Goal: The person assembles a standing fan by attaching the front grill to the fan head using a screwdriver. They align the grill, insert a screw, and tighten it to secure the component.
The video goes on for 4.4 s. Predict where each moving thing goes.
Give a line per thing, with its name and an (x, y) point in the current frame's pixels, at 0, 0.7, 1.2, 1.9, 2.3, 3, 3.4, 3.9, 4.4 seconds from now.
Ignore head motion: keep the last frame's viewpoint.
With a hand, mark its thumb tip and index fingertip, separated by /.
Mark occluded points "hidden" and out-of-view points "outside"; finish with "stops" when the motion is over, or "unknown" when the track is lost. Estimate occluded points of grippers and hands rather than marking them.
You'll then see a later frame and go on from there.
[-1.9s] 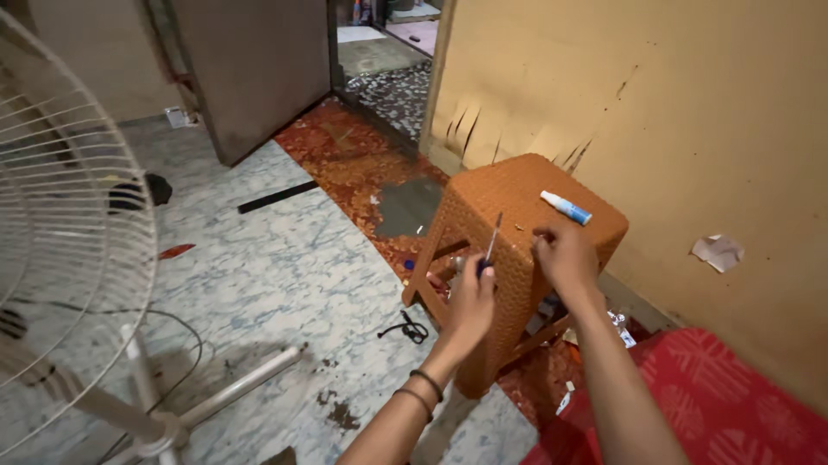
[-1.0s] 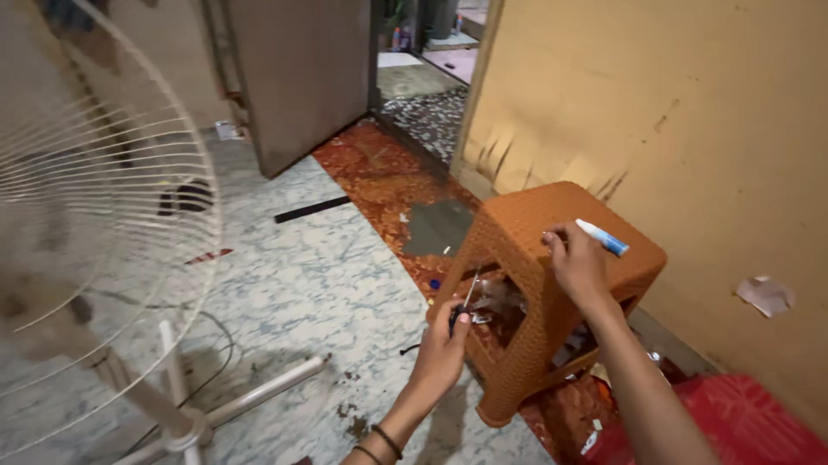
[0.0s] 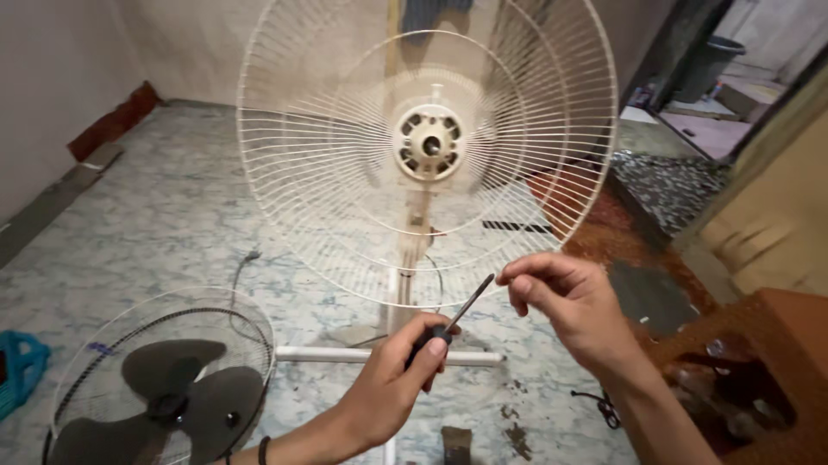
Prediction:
black-handled screwdriver: (446, 329) (444, 348) (455, 347) (459, 348) (461, 347) (457, 316) (461, 276) (470, 265) (486, 237)
small metal screw: (499, 278) (494, 287) (511, 288) (520, 294) (524, 295) (484, 242) (468, 193) (441, 196) (453, 178)
left hand: (443, 340)/(456, 337) (430, 348)/(452, 365) (441, 346)/(464, 364) (442, 349)/(463, 368) (445, 351)/(463, 369) (450, 326)/(468, 324) (459, 280)/(472, 277) (468, 266)/(479, 262) (441, 268)/(446, 256)
right hand: (518, 280)/(507, 276) (500, 285)/(500, 272) (516, 294)/(518, 265) (520, 304)/(524, 267) (522, 308)/(521, 269) (497, 293)/(488, 268) (491, 301)/(452, 290) (484, 303)/(469, 285) (496, 273)/(491, 262)

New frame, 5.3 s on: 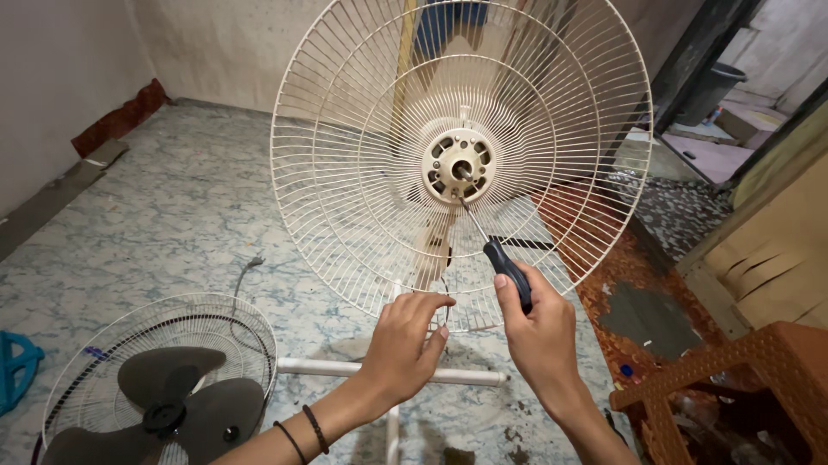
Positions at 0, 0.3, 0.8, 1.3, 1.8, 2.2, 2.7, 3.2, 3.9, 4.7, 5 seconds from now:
black-handled screwdriver: (492, 245) (489, 244) (487, 243) (485, 239) (480, 227) (479, 217) (484, 218) (486, 218) (505, 207) stops
left hand: (442, 332)/(448, 303) (442, 332)/(448, 303) (440, 333)/(446, 304) (439, 333)/(445, 302) (434, 325)/(438, 295) (437, 326)/(440, 294) (402, 284)/(360, 242) (350, 274)/(304, 232) (369, 288)/(329, 248) (373, 291)/(329, 249) (378, 295)/(335, 252)
right hand: (499, 278)/(498, 267) (496, 276)/(497, 265) (492, 273)/(495, 262) (488, 263)/(494, 253) (479, 250)/(488, 243) (481, 235)/(496, 214) (487, 240)/(506, 219) (486, 240)/(505, 214) (514, 220)/(539, 202) (522, 227)/(550, 232) (516, 226)/(546, 217)

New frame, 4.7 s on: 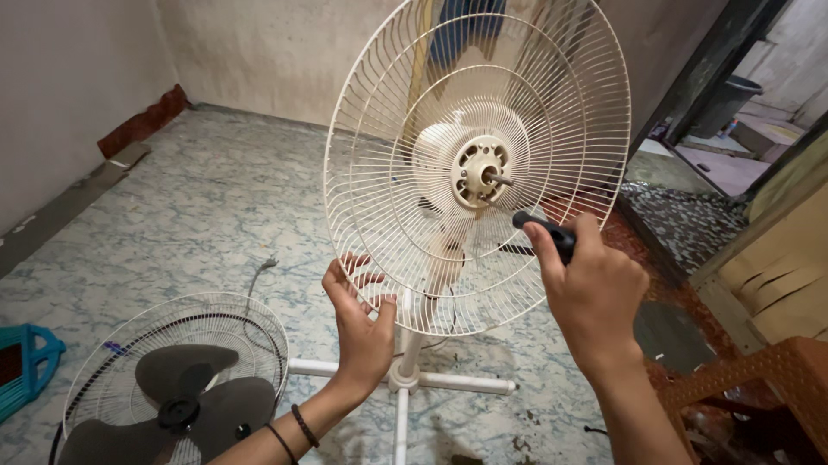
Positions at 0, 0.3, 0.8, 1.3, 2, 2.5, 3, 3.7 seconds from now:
left hand: (390, 298)/(348, 256) (395, 302)/(354, 259) (394, 304)/(354, 260) (394, 304)/(353, 259) (407, 297)/(401, 263) (412, 293)/(400, 269) (413, 291)/(403, 281) (414, 294)/(401, 271)
right hand: (537, 238)/(565, 244) (532, 237)/(562, 229) (533, 233)/(572, 239) (544, 230)/(578, 235) (533, 236)/(560, 219) (539, 237)/(567, 233) (541, 239)/(569, 234) (529, 235)/(562, 227)

